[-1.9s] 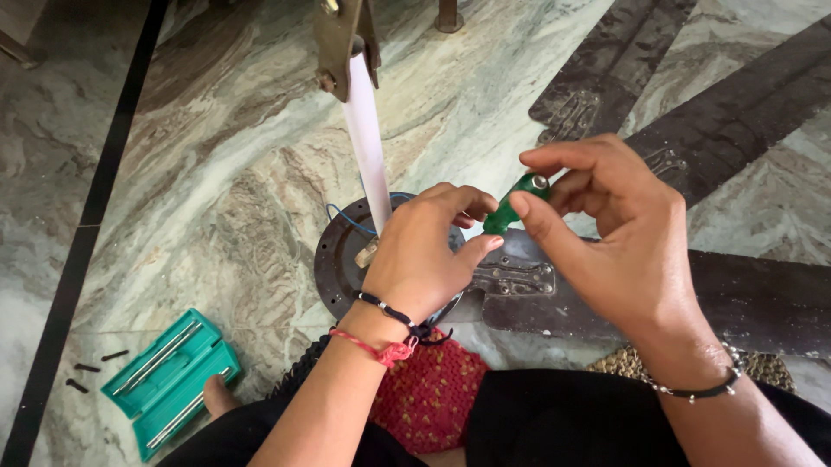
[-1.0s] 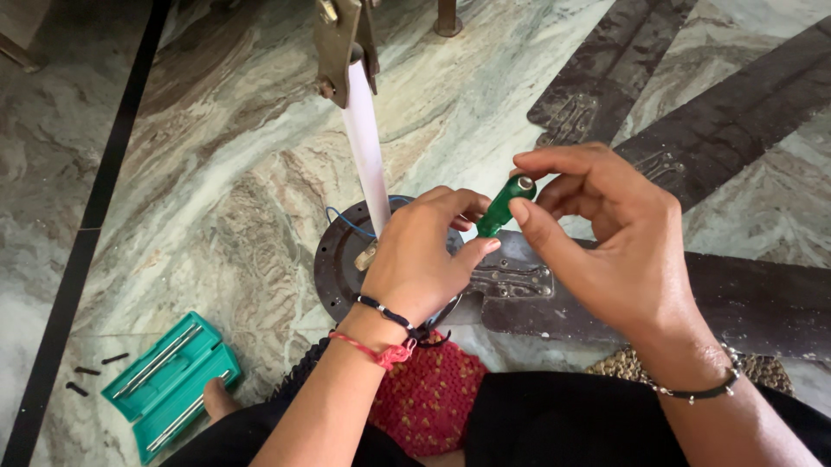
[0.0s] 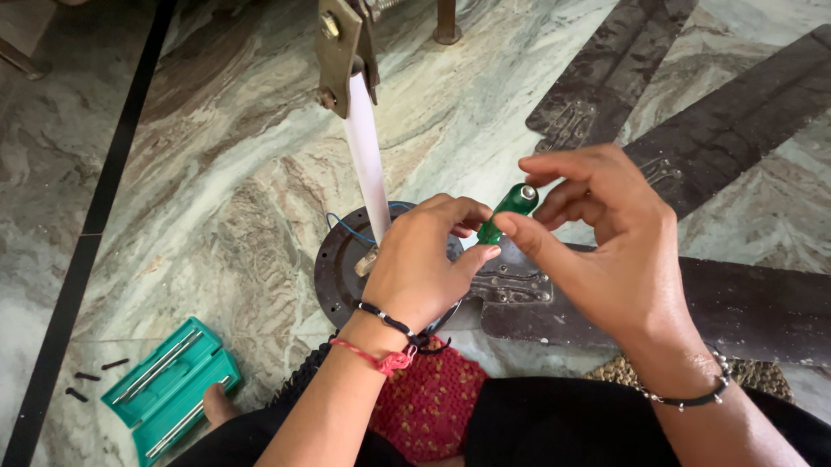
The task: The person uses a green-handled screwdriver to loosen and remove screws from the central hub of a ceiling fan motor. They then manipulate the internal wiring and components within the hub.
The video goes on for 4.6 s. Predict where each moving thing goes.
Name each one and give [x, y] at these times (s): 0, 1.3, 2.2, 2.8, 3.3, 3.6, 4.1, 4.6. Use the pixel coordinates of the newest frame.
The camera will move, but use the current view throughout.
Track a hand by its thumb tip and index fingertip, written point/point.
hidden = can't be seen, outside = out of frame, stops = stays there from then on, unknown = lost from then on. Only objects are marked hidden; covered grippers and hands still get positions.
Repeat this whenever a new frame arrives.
right hand: [509, 223]/[527, 167] [507, 218]/[515, 169] [502, 222]/[509, 176] [509, 224]/[508, 173] [498, 228]/[504, 178] [503, 225]/[496, 179] [500, 229]/[498, 178] [497, 225]/[504, 180]

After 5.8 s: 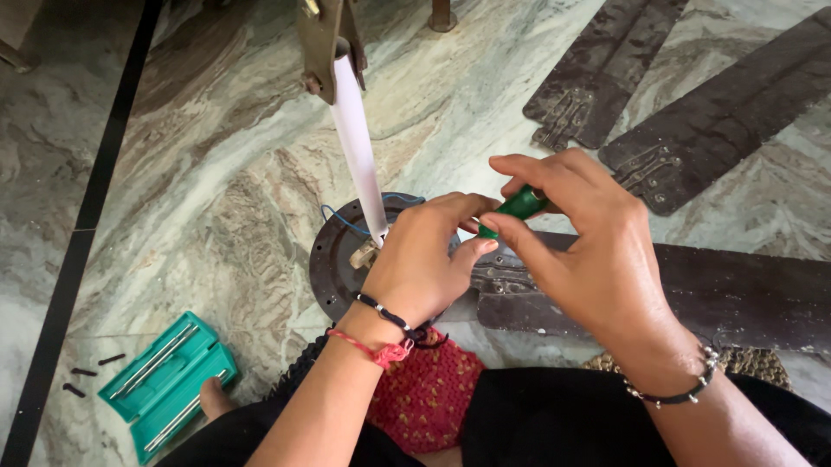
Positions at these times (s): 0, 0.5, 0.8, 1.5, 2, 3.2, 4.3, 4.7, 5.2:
green-handled screwdriver: [506, 214] [501, 208] [505, 212] [507, 209] [502, 211] [497, 208] [485, 205] [491, 209] [494, 209]
left hand: [497, 246]/[497, 211] [489, 242]/[494, 204] [494, 250]/[486, 203] [495, 240]/[497, 204] [494, 245]/[498, 204] [493, 243]/[495, 200] [491, 239]/[474, 208] [496, 247]/[483, 200] [492, 251]/[476, 214]

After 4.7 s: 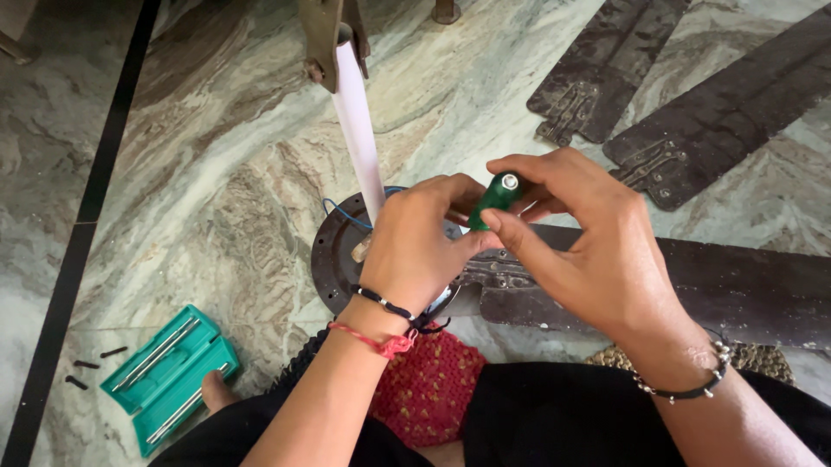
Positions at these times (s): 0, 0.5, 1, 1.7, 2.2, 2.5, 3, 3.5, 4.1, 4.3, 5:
left hand: [499, 242]/[486, 194] [495, 247]/[479, 208] [494, 243]/[494, 188] [496, 244]/[490, 198] [479, 235]/[486, 199] [493, 241]/[482, 208] [490, 246]/[474, 210] [492, 242]/[486, 195] [497, 243]/[490, 203] [495, 246]/[484, 201] [494, 249]/[485, 205]

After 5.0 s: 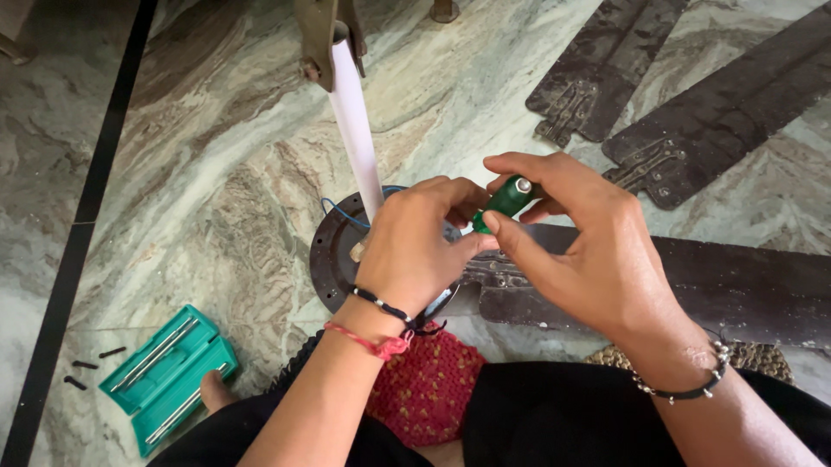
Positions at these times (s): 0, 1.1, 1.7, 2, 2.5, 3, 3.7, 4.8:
green-handled screwdriver: [500, 206] [496, 201] [488, 206] [497, 193] [499, 197] [504, 202] [481, 205] [496, 199]
left hand: [491, 247]/[482, 204] [493, 236]/[495, 179] [497, 240]/[484, 190] [489, 226]/[490, 183] [500, 230]/[498, 189] [498, 232]/[501, 188] [496, 245]/[477, 201] [494, 239]/[471, 204]
right hand: [493, 220]/[491, 159] [494, 217]/[495, 157] [486, 221]/[485, 163] [502, 209]/[500, 144] [498, 209]/[502, 151] [496, 211]/[500, 151] [483, 223]/[492, 164] [491, 206]/[495, 150]

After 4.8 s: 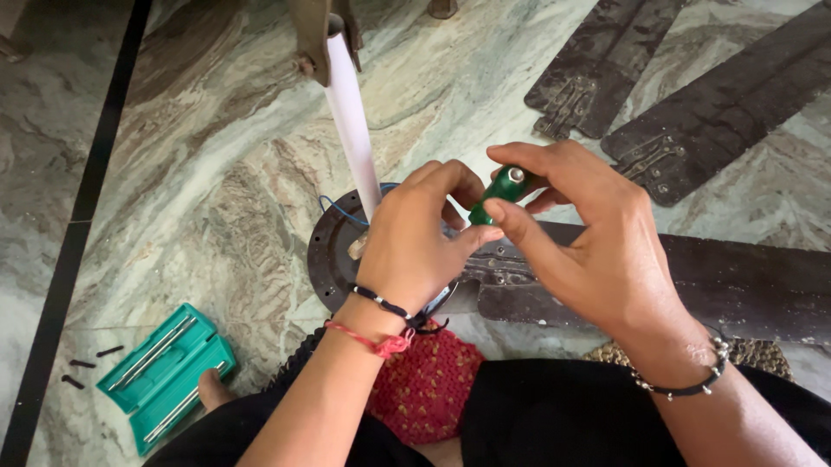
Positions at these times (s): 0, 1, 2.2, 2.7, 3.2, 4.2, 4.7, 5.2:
left hand: [493, 238]/[470, 203] [495, 233]/[489, 195] [493, 229]/[492, 197] [489, 229]/[494, 192] [494, 231]/[495, 192] [494, 235]/[482, 203] [493, 240]/[495, 193] [497, 239]/[478, 204]
right hand: [491, 205]/[495, 148] [494, 208]/[497, 148] [497, 207]/[503, 147] [510, 201]/[505, 138] [513, 200]/[503, 143] [496, 209]/[507, 147] [512, 190]/[515, 133] [498, 204]/[507, 151]

